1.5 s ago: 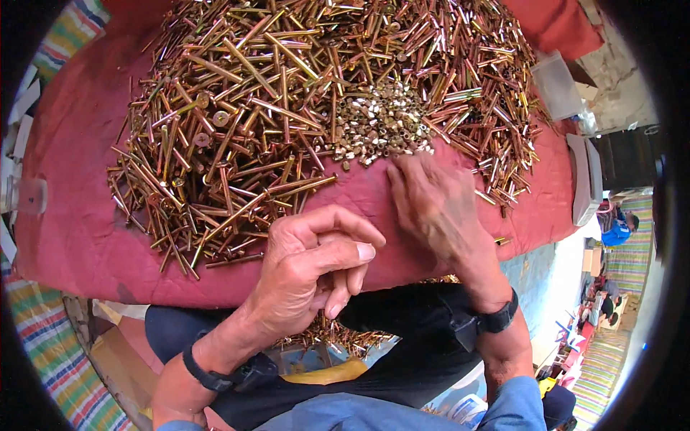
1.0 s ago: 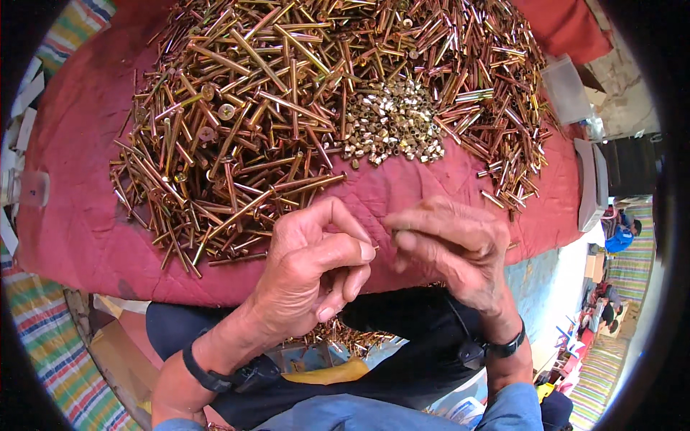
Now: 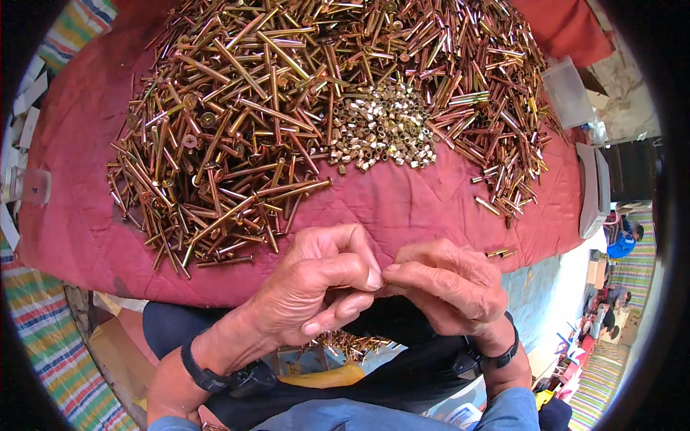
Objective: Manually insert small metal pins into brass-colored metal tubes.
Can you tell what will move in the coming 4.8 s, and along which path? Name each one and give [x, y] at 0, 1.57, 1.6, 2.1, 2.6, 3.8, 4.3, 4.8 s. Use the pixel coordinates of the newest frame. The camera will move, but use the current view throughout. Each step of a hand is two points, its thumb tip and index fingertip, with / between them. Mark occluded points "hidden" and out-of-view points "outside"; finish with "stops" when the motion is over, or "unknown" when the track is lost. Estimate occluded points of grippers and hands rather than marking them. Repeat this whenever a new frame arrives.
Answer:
long brass bolt: hidden hidden hidden hidden [376, 188] [389, 244] [342, 287] [343, 281]
brass tube sleeve: [487, 206] [487, 206] [487, 206] [495, 204] [456, 225] [447, 212] [343, 288] [338, 284]
left hand: [375, 272]/[371, 275] [365, 277]/[368, 275] [367, 278]/[370, 276] [317, 212]/[318, 183] [360, 196]/[362, 182] [366, 263]/[362, 265] [342, 225]/[369, 237] [359, 256]/[370, 264]
right hand: [399, 289]/[389, 268] [385, 300]/[385, 285] [384, 303]/[386, 287] [489, 206]/[494, 189] [468, 200]/[468, 196] [451, 217]/[462, 185] [390, 271]/[381, 247] [424, 174]/[424, 161]

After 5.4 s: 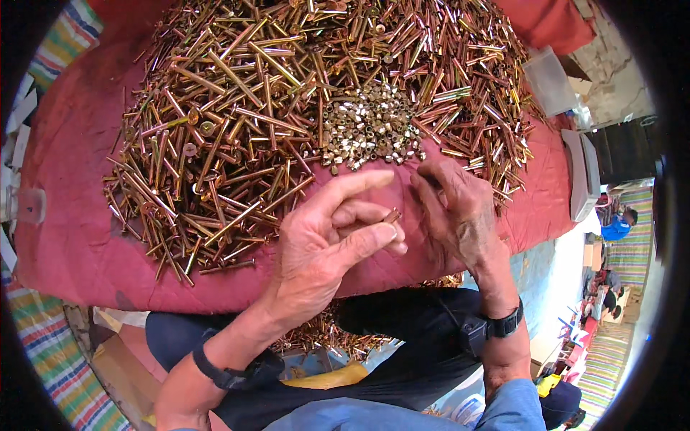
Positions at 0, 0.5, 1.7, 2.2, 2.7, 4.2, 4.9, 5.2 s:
long brass bolt: [388, 219] hidden [400, 256] [385, 220] [390, 257] [389, 267] [386, 272] [384, 274]
small metal cone nut: hidden hidden hidden hidden [409, 254] [397, 267] [395, 271] [394, 272]
left hand: [390, 230]/[387, 195] [383, 235]/[397, 220] [391, 256]/[402, 243] [379, 242]/[388, 225] [383, 256]/[393, 260] [378, 258]/[385, 285] [383, 266]/[387, 294] [378, 264]/[382, 293]
right hand: [423, 183]/[424, 172] [425, 194]/[431, 189] [457, 207]/[452, 195] [455, 218]/[450, 207] [418, 264]/[413, 244] [402, 273]/[402, 248] [401, 294]/[402, 274] [393, 288]/[389, 266]

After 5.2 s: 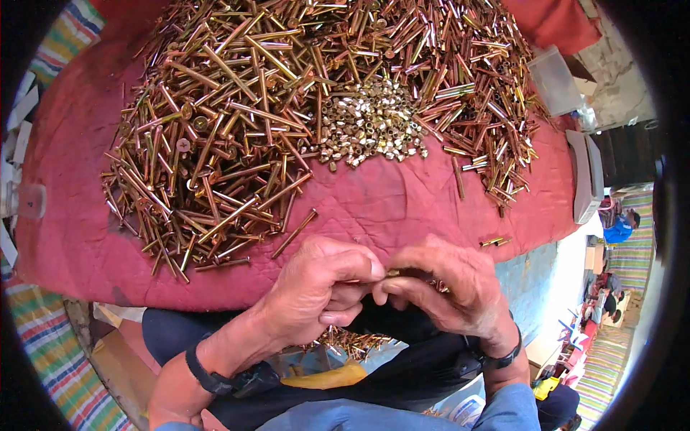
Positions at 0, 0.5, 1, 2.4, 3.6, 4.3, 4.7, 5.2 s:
long brass bolt: [294, 234] [315, 232] [339, 231] [381, 260] hidden [362, 273] [343, 285] hidden
brass tube sleeve: [458, 178] [459, 174] [447, 204] hidden hidden hidden [331, 286] hidden
small metal cone nut: hidden hidden hidden [431, 159] hidden [376, 269] [382, 278] hidden
left hand: [377, 265]/[380, 295] [350, 270]/[349, 244] [335, 227]/[331, 223] [363, 247]/[395, 253] [360, 267]/[355, 270] [360, 264]/[351, 266] [369, 271]/[362, 272] [373, 297]/[372, 300]
right hand: [392, 290]/[388, 267] [457, 190]/[474, 190] [445, 194]/[449, 172] [439, 161]/[438, 150] [386, 284]/[372, 258] [394, 276]/[394, 254] [390, 294]/[381, 267] [388, 300]/[390, 287]

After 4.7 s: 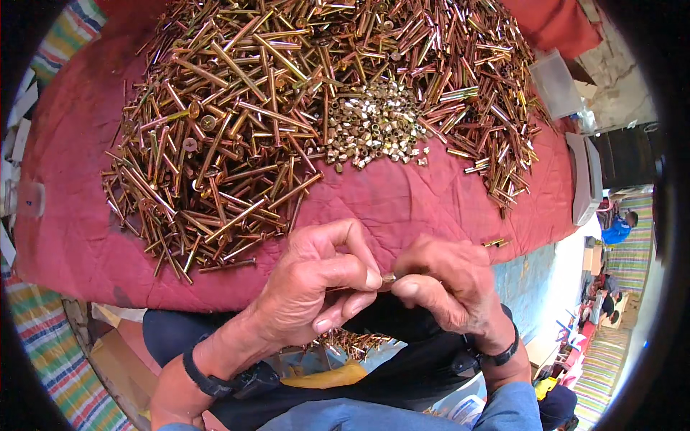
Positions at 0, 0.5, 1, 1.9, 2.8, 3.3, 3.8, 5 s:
long brass bolt: hidden hidden hidden [357, 210] [365, 252] [369, 271] [374, 261] [378, 281]
brass tube sleeve: hidden hidden hidden [417, 240] [372, 265] [347, 278] hidden hidden
small metal cone nut: hidden hidden hidden hidden hidden hidden [423, 166] [386, 279]
left hand: [375, 272]/[369, 272] [380, 298]/[378, 300] [307, 198]/[300, 177] [363, 217]/[356, 201] [347, 205]/[396, 247] [375, 256]/[376, 260] [368, 260]/[360, 256] [372, 272]/[367, 271]
right hand: [395, 295]/[387, 268] [393, 300]/[395, 287] [472, 171]/[464, 157] [401, 253]/[402, 231] [363, 309]/[349, 277] [428, 165]/[425, 149] [435, 179]/[430, 162] [394, 289]/[386, 269]

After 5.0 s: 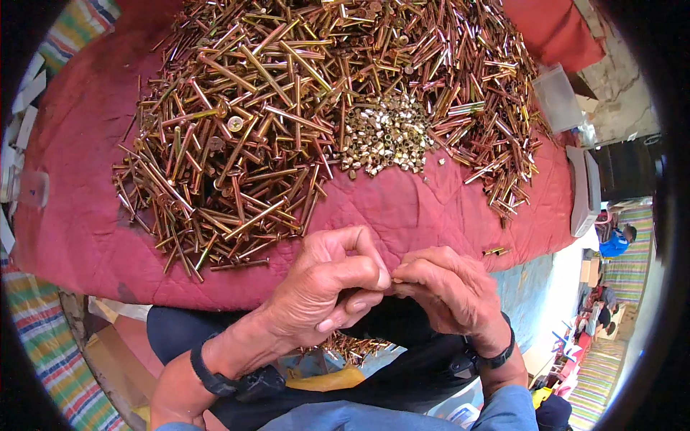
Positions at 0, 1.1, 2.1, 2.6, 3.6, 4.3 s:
long brass bolt: hidden hidden hidden hidden [390, 186] [362, 266]
brass tube sleeve: hidden hidden hidden hidden [450, 222] [420, 262]
left hand: [383, 274]/[378, 273] [390, 276]/[383, 275] [397, 311]/[392, 309] [320, 198]/[321, 179] [379, 196]/[385, 185] [393, 264]/[390, 259]
right hand: [402, 291]/[397, 271] [408, 292]/[411, 278] [431, 260]/[438, 251] [470, 180]/[467, 165] [434, 232]/[433, 212] [407, 274]/[412, 255]

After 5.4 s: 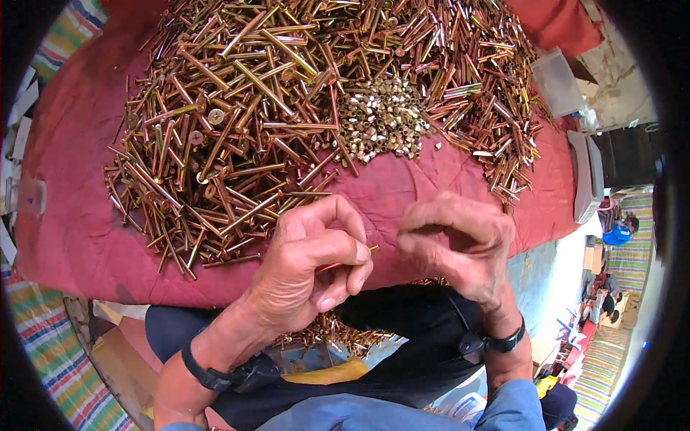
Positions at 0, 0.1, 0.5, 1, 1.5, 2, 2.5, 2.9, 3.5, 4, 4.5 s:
long brass bolt: [350, 258] [374, 255] [377, 260] [381, 266] [382, 273] [362, 300] hidden hidden hidden hidden hidden
brass tube sleeve: [332, 265] hidden hidden hidden hidden [355, 301] hidden hidden hidden hidden hidden
small metal cone nut: hidden [397, 248] [395, 255] [393, 263] [393, 271] hidden hidden hidden hidden hidden hidden
long brass bolt: hidden hidden hidden hidden hidden hidden hidden [357, 171] [340, 256] [373, 243] [380, 251]
brass tube sleeve: hidden hidden hidden hidden hidden hidden hidden [457, 158] [433, 214] [412, 237] [416, 242]
left hand: [360, 247]/[356, 242] [366, 252]/[358, 247] [374, 262]/[362, 260] [382, 262]/[364, 258] [382, 266]/[367, 265] [383, 285]/[380, 290] [322, 198]/[327, 183] [337, 178]/[347, 164] [374, 198]/[388, 202] [372, 231]/[377, 231] [377, 245]/[375, 236]
right hand: [410, 243]/[407, 227] [405, 258]/[402, 239] [400, 279]/[391, 258] [424, 263]/[425, 270] [389, 287]/[390, 275] [401, 292]/[393, 285] [458, 140]/[456, 127] [468, 144]/[467, 137] [428, 215]/[422, 205] [405, 245]/[405, 229] [401, 257]/[400, 238]

